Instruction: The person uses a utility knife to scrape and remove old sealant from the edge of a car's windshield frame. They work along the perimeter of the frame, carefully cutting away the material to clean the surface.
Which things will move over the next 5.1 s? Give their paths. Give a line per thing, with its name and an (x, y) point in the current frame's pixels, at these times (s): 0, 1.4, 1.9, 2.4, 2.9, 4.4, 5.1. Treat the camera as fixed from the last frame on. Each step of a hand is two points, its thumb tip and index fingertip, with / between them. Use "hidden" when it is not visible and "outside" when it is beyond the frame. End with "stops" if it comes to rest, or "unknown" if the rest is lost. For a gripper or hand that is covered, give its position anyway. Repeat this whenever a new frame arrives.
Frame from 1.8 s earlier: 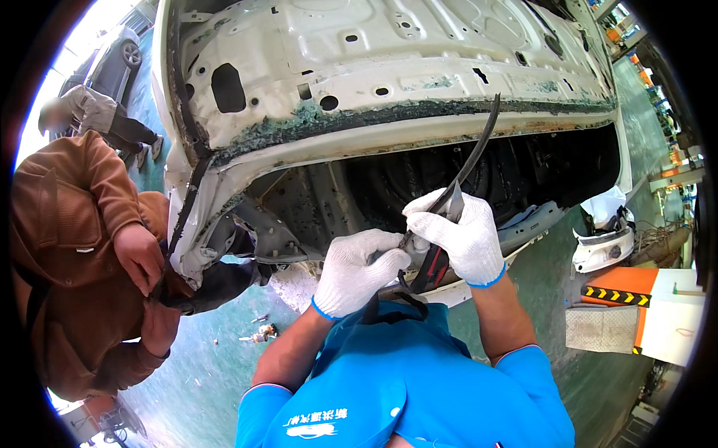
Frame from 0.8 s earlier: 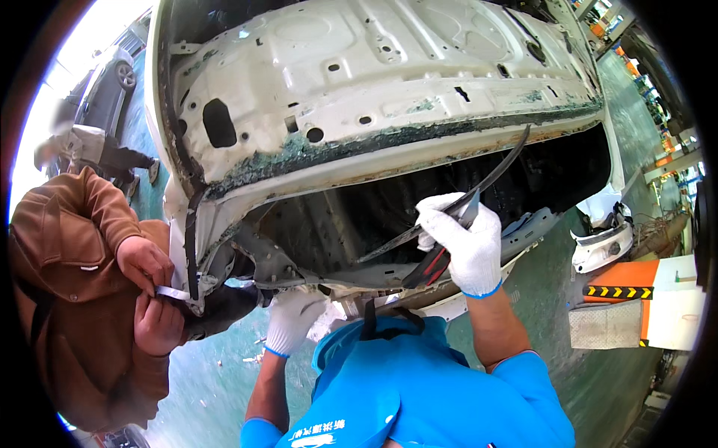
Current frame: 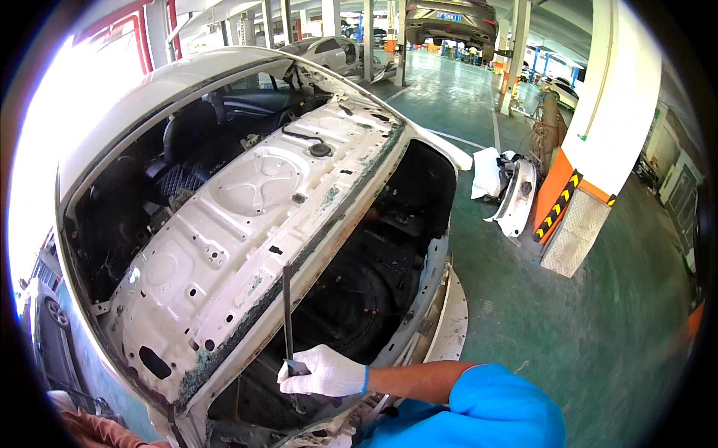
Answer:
black rubber seal strip: (288, 334) (283, 361) (281, 361) (280, 350) (276, 351) (271, 348) (274, 341)
red and black utility knife: (302, 368) (309, 393) (305, 395) (304, 390) (307, 395) (300, 392) (300, 388)
left hand: outside (314, 417)/(318, 417) (308, 413)/(304, 411) (312, 415)/(309, 413) (312, 415)/(307, 415) (303, 409)/(299, 411) (301, 406)/(299, 410)
right hand: (285, 388)/(289, 384) (299, 410)/(300, 405) (297, 411)/(297, 402) (296, 406)/(296, 398) (299, 413)/(298, 403) (293, 405)/(294, 398) (291, 399)/(293, 392)

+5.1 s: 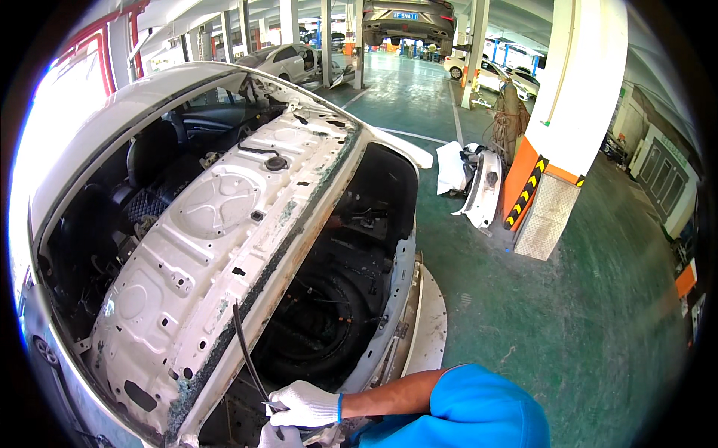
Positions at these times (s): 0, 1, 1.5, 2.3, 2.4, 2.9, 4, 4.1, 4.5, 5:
black rubber seal strip: (248, 364) (274, 368) (273, 367) (271, 365) (274, 363) (282, 369) (278, 376) (278, 376) (274, 371) (290, 372)
red and black utility knife: (280, 408) (303, 410) (312, 421) (312, 422) (314, 421) (307, 410) (317, 426) stops
left hand: (285, 425)/(284, 430) outside (310, 427)/(301, 425) (306, 432)/(305, 428) (303, 431)/(302, 426) outside/(288, 444) (318, 439)/(315, 435) (319, 441)/(317, 436) (321, 444)/(318, 436) (301, 440)/(298, 430)
right hand: (274, 420)/(274, 412) (277, 408)/(273, 402) (285, 422)/(281, 412) (286, 420)/(281, 413) (287, 419)/(281, 413) (281, 404)/(275, 396) (292, 424)/(283, 418) stops

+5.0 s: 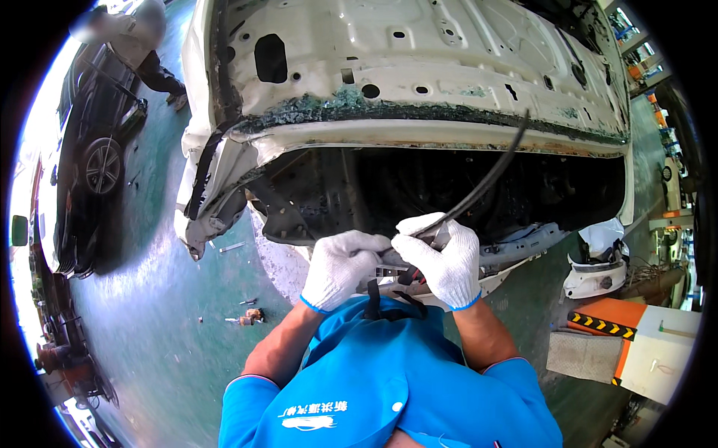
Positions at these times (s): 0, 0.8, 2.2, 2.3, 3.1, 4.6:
black rubber seal strip: (462, 206) (488, 202) (485, 199) (485, 199) (458, 245) (458, 212)
red and black utility knife: (418, 269) (458, 242) (446, 259) (446, 259) (415, 256) (425, 278)
left hand: (371, 259)/(382, 249) (299, 276)/(291, 263) (387, 267)/(397, 264) (387, 266)/(397, 261) (336, 236)/(343, 221) (393, 274)/(396, 261)
right hand: (399, 243)/(401, 230) (450, 211)/(453, 196) (428, 232)/(430, 218) (427, 232)/(428, 218) (394, 238)/(399, 226) (405, 256)/(401, 245)

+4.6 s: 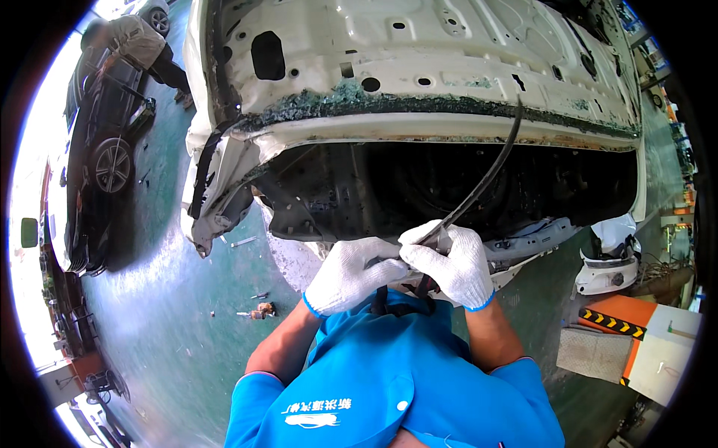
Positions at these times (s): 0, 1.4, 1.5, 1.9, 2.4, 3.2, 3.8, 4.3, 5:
black rubber seal strip: (463, 207) (464, 206) (464, 204) (464, 201) (475, 222) (484, 206) (492, 206) (471, 198) (451, 194)
red and black utility knife: (430, 276) (435, 280) (435, 280) (435, 278) (427, 267) (448, 257) (451, 257) (436, 268) (429, 277)
left hand: (397, 270)/(401, 257) (408, 280)/(405, 269) (404, 281)/(403, 273) (399, 277)/(403, 273) (371, 249)/(380, 236) (341, 255)/(338, 247) (306, 285)/(296, 284) (396, 273)/(391, 250) (398, 279)/(400, 274)
right hand: (409, 253)/(405, 242) (417, 252)/(413, 243) (417, 252)/(412, 244) (415, 249)/(411, 241) (415, 240)/(414, 227) (437, 224)/(435, 213) (442, 220)/(440, 208) (417, 237)/(414, 224) (404, 252)/(402, 244)

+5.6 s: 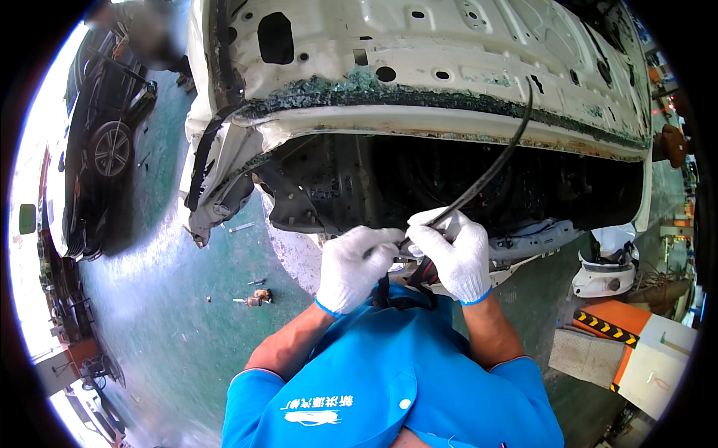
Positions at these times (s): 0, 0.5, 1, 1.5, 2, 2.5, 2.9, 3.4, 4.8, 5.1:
black rubber seal strip: (471, 192) (496, 190) (487, 188) (485, 189) (494, 189) (520, 204) (522, 196) (525, 200) (515, 218) (513, 221)
red and black utility knife: (430, 263) (453, 252) (442, 264) (444, 272) (452, 267) (449, 264) (461, 257) (456, 267) (511, 263) (503, 265)
left hand: (385, 247)/(392, 236) (306, 287)/(294, 285) (404, 266)/(399, 236) (404, 274)/(402, 272) (407, 268)/(411, 251) (371, 228)/(376, 222) (299, 291)/(290, 292) (299, 273)/(298, 260) (378, 268)/(381, 266) (398, 273)/(398, 252)
right hand: (419, 229)/(416, 220) (441, 216)/(439, 205) (424, 232)/(421, 221) (429, 237)/(423, 229) (443, 228)/(437, 219) (448, 226)/(447, 213) (458, 220)/(457, 207) (458, 230)/(458, 215) (513, 221)/(516, 194) (500, 228)/(503, 206)

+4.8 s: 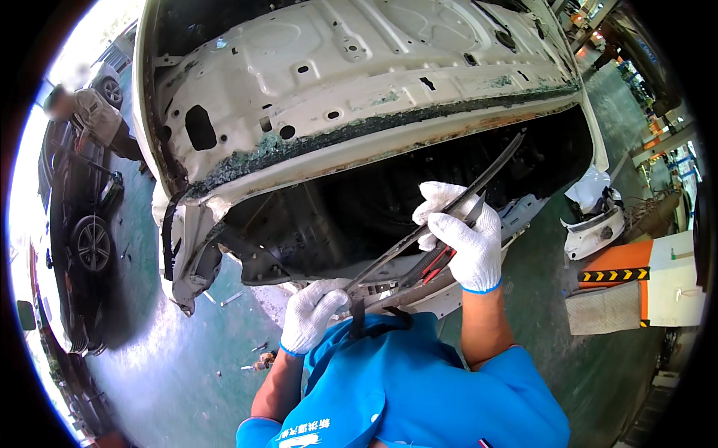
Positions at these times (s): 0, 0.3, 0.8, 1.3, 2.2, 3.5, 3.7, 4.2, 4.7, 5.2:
black rubber seal strip: (443, 212) (441, 215) (435, 199) (425, 187) (397, 199) (403, 227) (440, 166) (535, 137) hidden hidden
red and black utility knife: (444, 253) (437, 258) (437, 252) (430, 253) (401, 274) (450, 255) (457, 252) (472, 247) (484, 242) (448, 259)
left hand: (340, 298)/(343, 295) (356, 297)/(353, 278) (370, 290)/(377, 300) (369, 283)/(377, 286) (369, 278)/(365, 258) (394, 232)/(415, 206) (437, 184)/(474, 154) (541, 176)/(559, 155) (394, 0)/outside (440, 233)/(442, 192)
right hand: (432, 215)/(427, 191) (422, 226)/(419, 206) (423, 215)/(420, 192) (413, 217)/(409, 198) (376, 245)/(371, 242) (430, 241)/(423, 221) (440, 229)/(433, 220) (441, 228)/(438, 225) (468, 230)/(459, 224) (435, 244)/(421, 241)

